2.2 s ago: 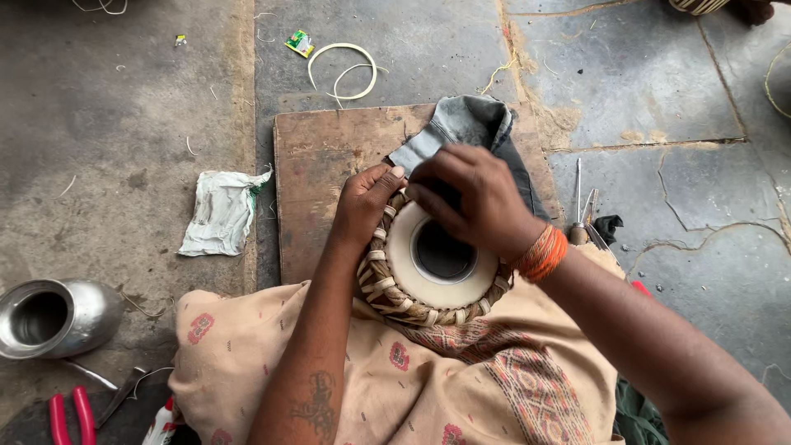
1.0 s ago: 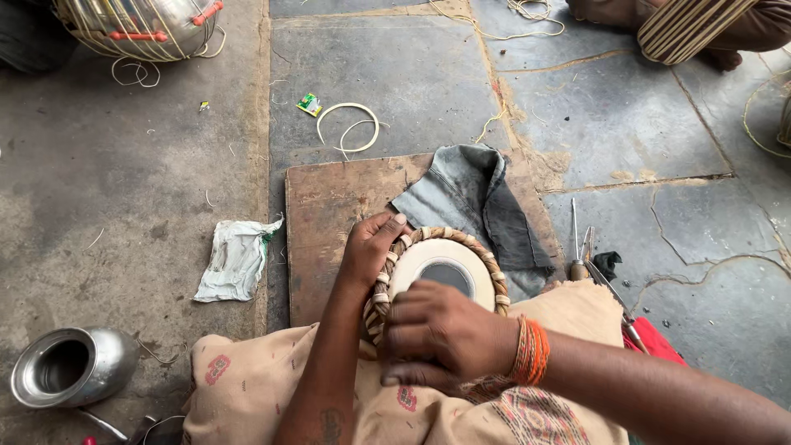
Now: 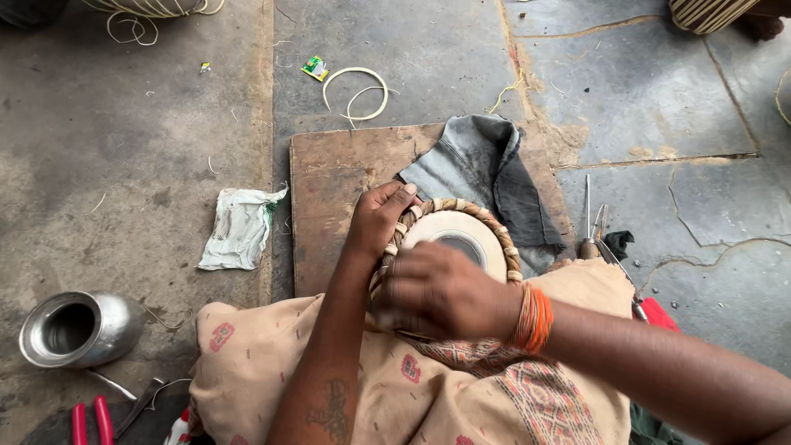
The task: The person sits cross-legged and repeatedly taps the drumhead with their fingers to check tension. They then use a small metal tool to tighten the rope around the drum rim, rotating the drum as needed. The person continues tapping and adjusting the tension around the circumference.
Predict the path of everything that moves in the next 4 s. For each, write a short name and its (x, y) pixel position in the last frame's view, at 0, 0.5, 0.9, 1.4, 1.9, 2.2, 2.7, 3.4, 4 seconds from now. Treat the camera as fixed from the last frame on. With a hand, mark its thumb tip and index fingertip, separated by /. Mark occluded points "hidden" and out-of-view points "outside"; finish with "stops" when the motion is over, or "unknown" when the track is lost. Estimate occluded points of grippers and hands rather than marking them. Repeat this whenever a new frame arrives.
small tabla drum with braided rim: (450, 263) (448, 265) (449, 265) (454, 262) (452, 265) (453, 263) (451, 261) (453, 262) (474, 261)
dark polishing stone: (442, 218) (442, 222) (441, 212) (440, 210) (439, 207) (472, 223) hidden hidden hidden
left hand: (407, 190)/(415, 206) (409, 187)/(418, 202) (406, 188)/(415, 202) (409, 190)/(416, 207) (408, 187)/(419, 200) (408, 188)/(417, 205) (412, 189)/(418, 206) (410, 190)/(409, 202) (506, 249)/(488, 243)
right hand: (407, 288)/(405, 272) (411, 227)/(419, 222) (411, 247)/(411, 234) (410, 289)/(400, 270) (414, 239)/(415, 227) (440, 238)/(441, 227) (432, 307)/(436, 288) (439, 287)/(422, 270) (501, 214)/(480, 185)

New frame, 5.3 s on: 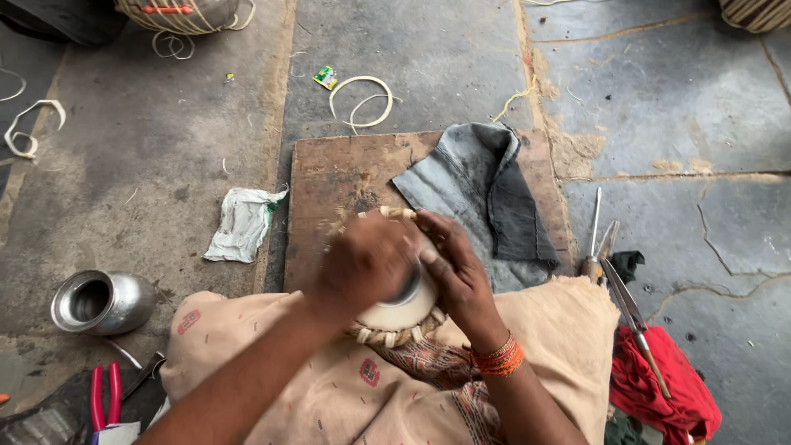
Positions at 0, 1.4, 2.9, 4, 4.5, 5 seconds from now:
left hand: (410, 246)/(407, 238) (384, 222)/(386, 213) (413, 219)/(409, 220) (407, 215)/(400, 198) (416, 222)/(406, 220) (432, 234)/(421, 223)

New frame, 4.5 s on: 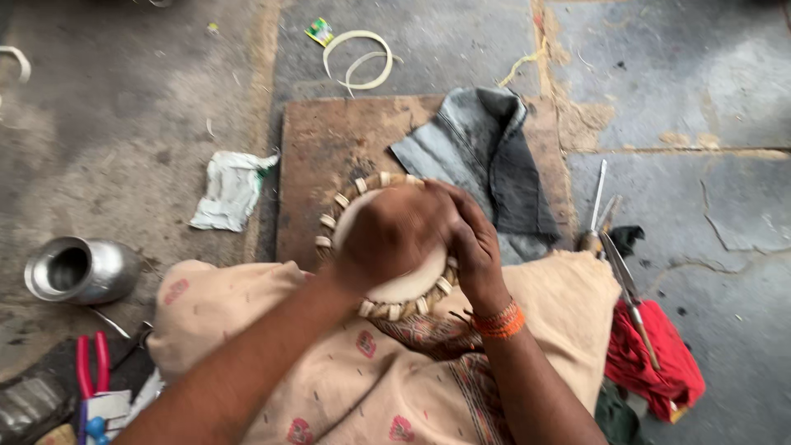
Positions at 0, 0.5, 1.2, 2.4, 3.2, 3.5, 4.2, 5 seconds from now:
left hand: (425, 188)/(414, 186) (444, 201)/(433, 188) (439, 207)/(430, 202) (446, 219)/(435, 208) (440, 201)/(440, 191) (413, 177)/(409, 167) (450, 219)/(443, 215) (431, 200)/(421, 187)

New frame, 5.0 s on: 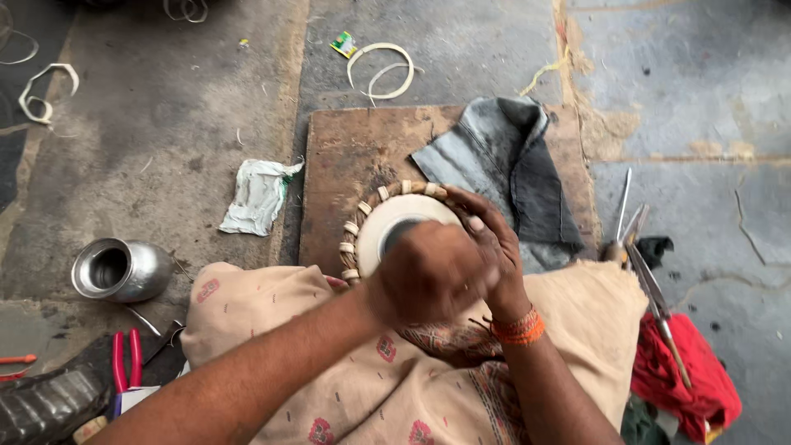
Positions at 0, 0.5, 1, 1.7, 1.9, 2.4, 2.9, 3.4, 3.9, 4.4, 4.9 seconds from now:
left hand: (458, 206)/(448, 193) (461, 198)/(448, 190) (441, 204)/(437, 198) (427, 198)/(416, 195) (434, 205)/(429, 198) (454, 242)/(452, 236) (416, 201)/(414, 197) (443, 238)/(442, 231) (410, 218)/(408, 210) (463, 256)/(452, 238) (432, 212)/(420, 202)
right hand: (478, 227)/(455, 198) (476, 221)/(460, 193) (474, 224)/(453, 194) (475, 225)/(454, 196) (476, 225)/(456, 196) (473, 223)/(455, 193) (463, 228)/(452, 194) (466, 232)/(454, 198) stops

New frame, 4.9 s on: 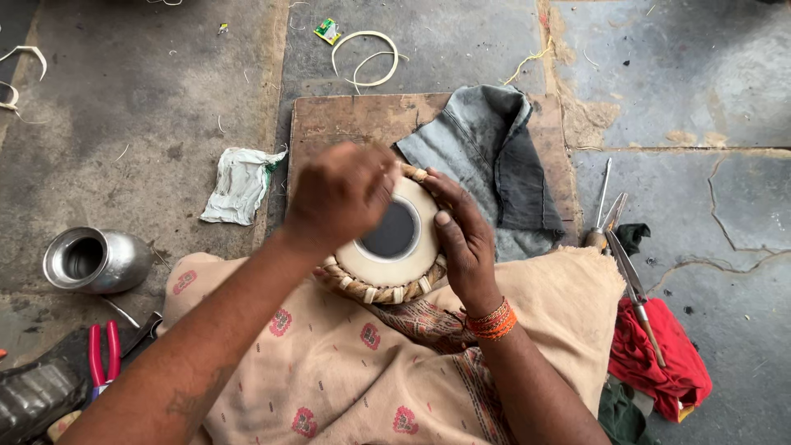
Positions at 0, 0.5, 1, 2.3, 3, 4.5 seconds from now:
left hand: (408, 190)/(397, 180) (408, 202)/(410, 192) (404, 173)/(401, 154) (407, 214)/(398, 210) (425, 187)/(409, 189) (425, 172)/(415, 167)

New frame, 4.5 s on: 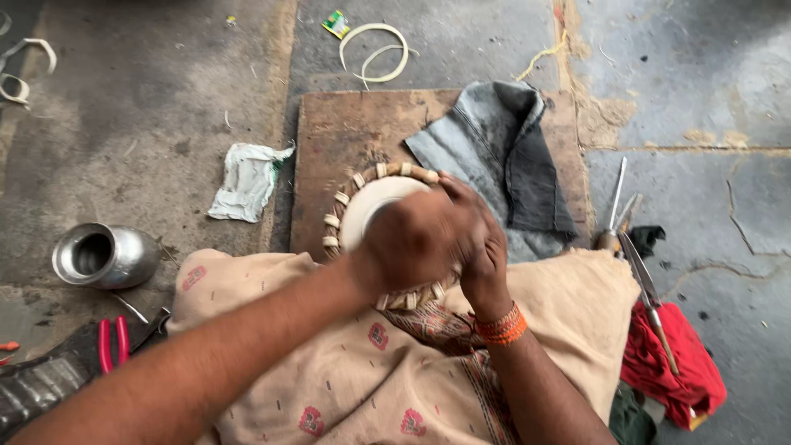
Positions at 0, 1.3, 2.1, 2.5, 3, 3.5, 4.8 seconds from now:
small tabla drum with braided rim: (395, 234) (396, 238) (397, 232) (396, 234) (398, 237) (395, 231) (374, 233)
left hand: (439, 176)/(429, 170) (465, 189)/(451, 177) (440, 198)/(433, 197) (462, 217)/(460, 210) (466, 196)/(452, 187) (461, 224)/(442, 220) (376, 152)/(399, 134)
right hand: (465, 222)/(450, 189) (466, 206)/(451, 177) (463, 221)/(447, 185) (468, 220)/(451, 183) (464, 212)/(446, 182) (462, 217)/(443, 185) (371, 245)/(377, 223)

